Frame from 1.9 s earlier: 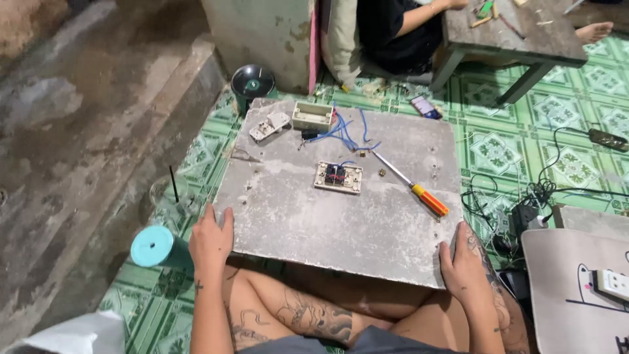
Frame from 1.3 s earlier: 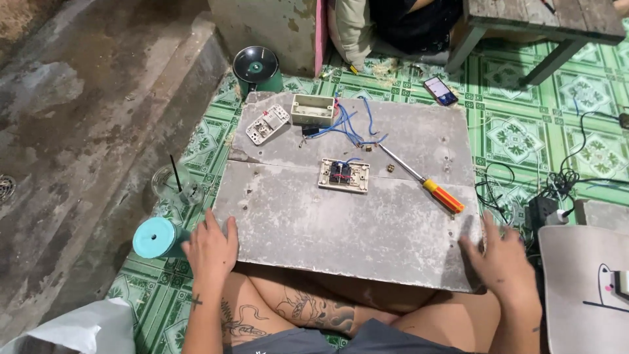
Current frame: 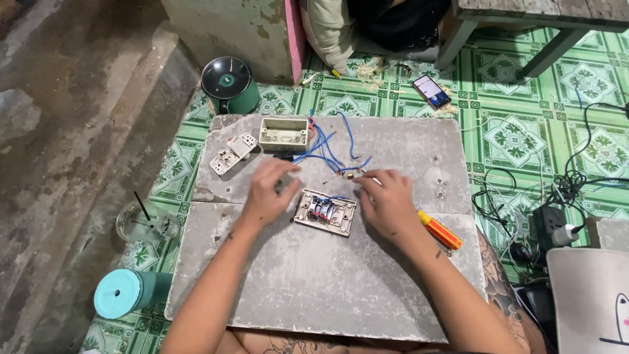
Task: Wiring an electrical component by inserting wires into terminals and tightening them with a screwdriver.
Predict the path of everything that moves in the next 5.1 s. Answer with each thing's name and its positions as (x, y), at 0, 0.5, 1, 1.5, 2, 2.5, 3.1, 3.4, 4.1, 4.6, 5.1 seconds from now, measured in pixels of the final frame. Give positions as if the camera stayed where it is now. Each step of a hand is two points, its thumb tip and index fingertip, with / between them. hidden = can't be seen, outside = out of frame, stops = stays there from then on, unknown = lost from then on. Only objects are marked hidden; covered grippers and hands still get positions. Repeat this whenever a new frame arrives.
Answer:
small black switch module: (283, 156) (283, 156) (284, 162) (330, 175) (335, 176) (335, 176) (340, 190) (341, 189) (337, 192) (338, 196) (330, 182)
left hand: (299, 179)/(300, 169) (282, 171)/(287, 158) (281, 171)/(286, 167) (323, 183)/(325, 174) (323, 178)/(328, 174) (334, 188)/(329, 172) (333, 192)/(334, 181) (334, 198)/(332, 183) (341, 204)/(336, 185) (341, 206)/(337, 189) (329, 186)/(328, 171)
right hand: (361, 193)/(353, 182) (372, 201)/(369, 185) (370, 205)/(367, 194) (358, 197)/(351, 190) (353, 191)/(353, 183) (354, 187)/(354, 179) (350, 192)/(354, 181) (354, 189)/(358, 180) (345, 194)/(349, 191) (346, 194)/(343, 195) (347, 192)/(335, 181)

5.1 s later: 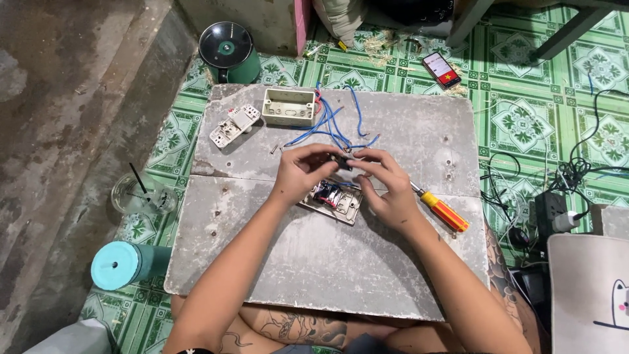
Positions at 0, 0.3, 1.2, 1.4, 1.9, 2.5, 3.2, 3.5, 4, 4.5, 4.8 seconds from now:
small black switch module: (341, 161) (329, 149) (327, 152) (330, 151) (329, 149) (341, 153) (344, 160) (345, 160) (346, 163) stops
small brass terminal: (358, 156) (358, 156) (359, 162) (358, 163) (361, 162) (366, 159) (368, 157) (371, 156) (374, 158) (373, 164) (361, 164)
left hand: (339, 166)/(339, 149) (321, 145)/(321, 139) (319, 145)/(321, 139) (323, 147)/(322, 142) (321, 146)/(323, 139) (336, 162)/(334, 141) (341, 165)/(339, 148) (340, 165)/(339, 147) (341, 168)/(341, 150) (342, 173)/(342, 154) (343, 177)/(342, 157)
right hand: (359, 174)/(347, 161) (364, 170)/(352, 158) (364, 171)/(356, 163) (364, 172)/(356, 164) (365, 167)/(358, 161) (366, 167)/(368, 149) (370, 163)/(371, 145) (373, 165)/(372, 148) (376, 161)/(378, 149) (374, 168)/(381, 156) (359, 168)/(367, 163)

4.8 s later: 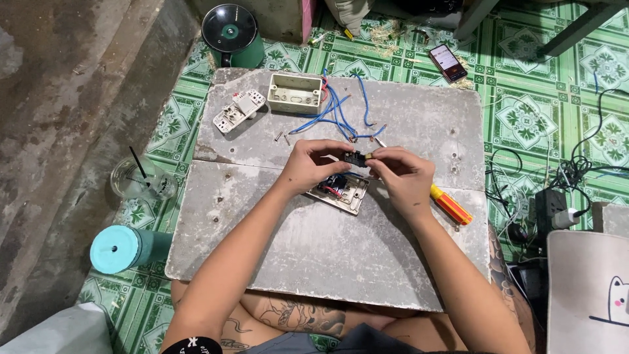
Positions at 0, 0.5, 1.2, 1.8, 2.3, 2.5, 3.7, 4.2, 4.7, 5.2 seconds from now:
white switch plate with black modules and wires: (338, 191) (338, 191) (338, 191) (338, 191) (338, 191) (338, 191) (340, 190) (343, 168) (340, 155) (342, 155)
small black switch module: (356, 158) (352, 160) (353, 161) (353, 157) (359, 155) (370, 151) (366, 165) (374, 164) (370, 160) (362, 161)
left hand: (349, 169)/(349, 149) (347, 169)/(349, 151) (346, 166)/(348, 149) (349, 165)/(351, 146) (348, 163)/(348, 142) (343, 156)/(346, 139) (328, 219)/(350, 167) (335, 191)/(350, 144) (345, 178)/(341, 115) (346, 179)/(342, 125)
right hand: (366, 160)/(375, 155) (365, 161)/(363, 159) (361, 168)/(358, 159) (363, 168)/(365, 151) (359, 169)/(367, 156) (369, 164)/(380, 154) (366, 182)/(371, 151) (369, 179)/(371, 147) (360, 175)/(375, 147) (356, 173)/(366, 146)

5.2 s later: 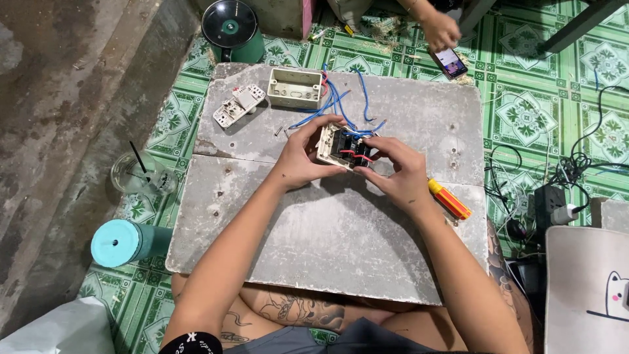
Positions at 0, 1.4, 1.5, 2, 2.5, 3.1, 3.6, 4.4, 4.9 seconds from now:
white switch plate with black modules and wires: (342, 148) (343, 150) (343, 149) (338, 163) (341, 167) (340, 167) (343, 168) (339, 173) (339, 173)
small black switch module: (362, 154) (357, 154) (358, 153) (349, 165) (350, 167) (349, 167) (350, 168) (345, 174) (345, 174)
screwdriver with orange and yellow handle: (434, 187) (434, 187) (434, 187) (434, 187) (434, 187) (434, 187) (434, 187) (366, 175) (426, 153)
left hand: (346, 173)/(342, 118) (346, 167)/(335, 129) (346, 169)/(337, 129) (332, 177)/(346, 142) (339, 182)/(352, 137) (337, 180)/(353, 140) (340, 185)/(353, 141) (347, 146)/(353, 128) (302, 114)/(306, 107)
right hand: (356, 167)/(366, 140) (350, 179)/(363, 146) (352, 176)/(364, 146) (349, 189)/(355, 160) (350, 192)/(353, 162) (352, 190)/(353, 161) (401, 154)/(410, 156) (398, 172)/(394, 156) (439, 152)/(446, 136)

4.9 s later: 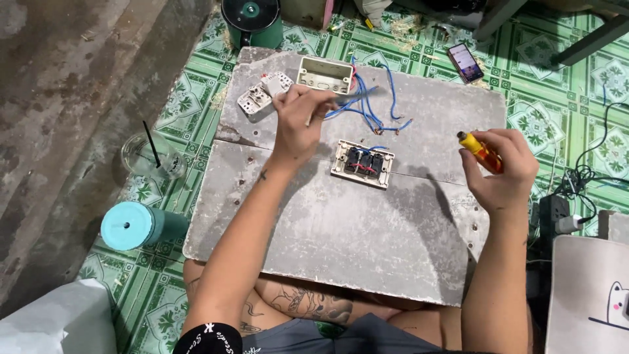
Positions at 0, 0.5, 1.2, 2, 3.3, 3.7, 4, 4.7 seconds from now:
screwdriver with orange and yellow handle: (476, 148) (400, 151) (395, 155) (449, 119) (396, 128) (397, 121) stops
left hand: (334, 102)/(340, 94) (360, 124)/(363, 128) (373, 139)/(373, 139) (359, 176)/(384, 144) (358, 177)/(376, 147) (356, 178)/(377, 144) stops
right hand: (465, 151)/(476, 136) (401, 160)/(405, 146) (400, 163)/(406, 151) (441, 104)/(491, 57) (372, 131)/(384, 98) (371, 128)/(388, 89) (409, 114)/(403, 77) (395, 122)/(404, 80)

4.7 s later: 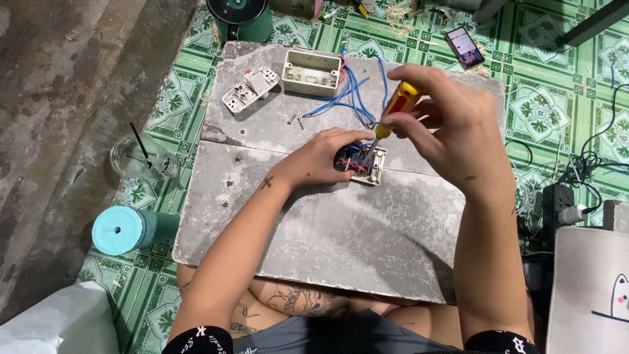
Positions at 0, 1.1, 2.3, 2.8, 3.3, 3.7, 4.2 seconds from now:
screwdriver with orange and yellow handle: (389, 117) (398, 119) (384, 136) stops
right hand: (384, 119)/(392, 73) (385, 123)/(399, 83) (385, 146)/(371, 92) (381, 146)/(371, 100) (372, 143)/(372, 101) (388, 152)/(368, 102) (374, 147)/(368, 102)

